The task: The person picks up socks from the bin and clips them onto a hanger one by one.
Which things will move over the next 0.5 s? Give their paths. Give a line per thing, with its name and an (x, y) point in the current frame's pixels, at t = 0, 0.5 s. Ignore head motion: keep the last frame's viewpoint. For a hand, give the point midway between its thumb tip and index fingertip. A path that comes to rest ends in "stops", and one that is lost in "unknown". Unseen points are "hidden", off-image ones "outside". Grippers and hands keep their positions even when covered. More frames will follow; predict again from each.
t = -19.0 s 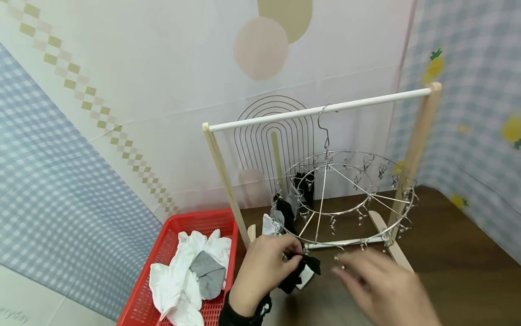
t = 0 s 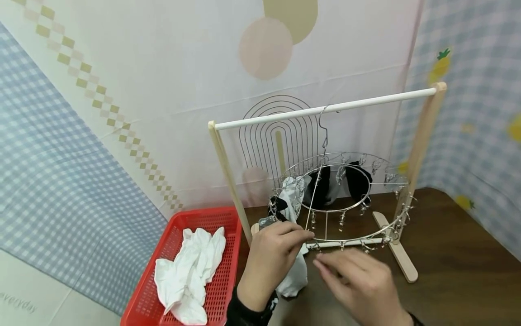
right hand: (318, 256) (307, 247)

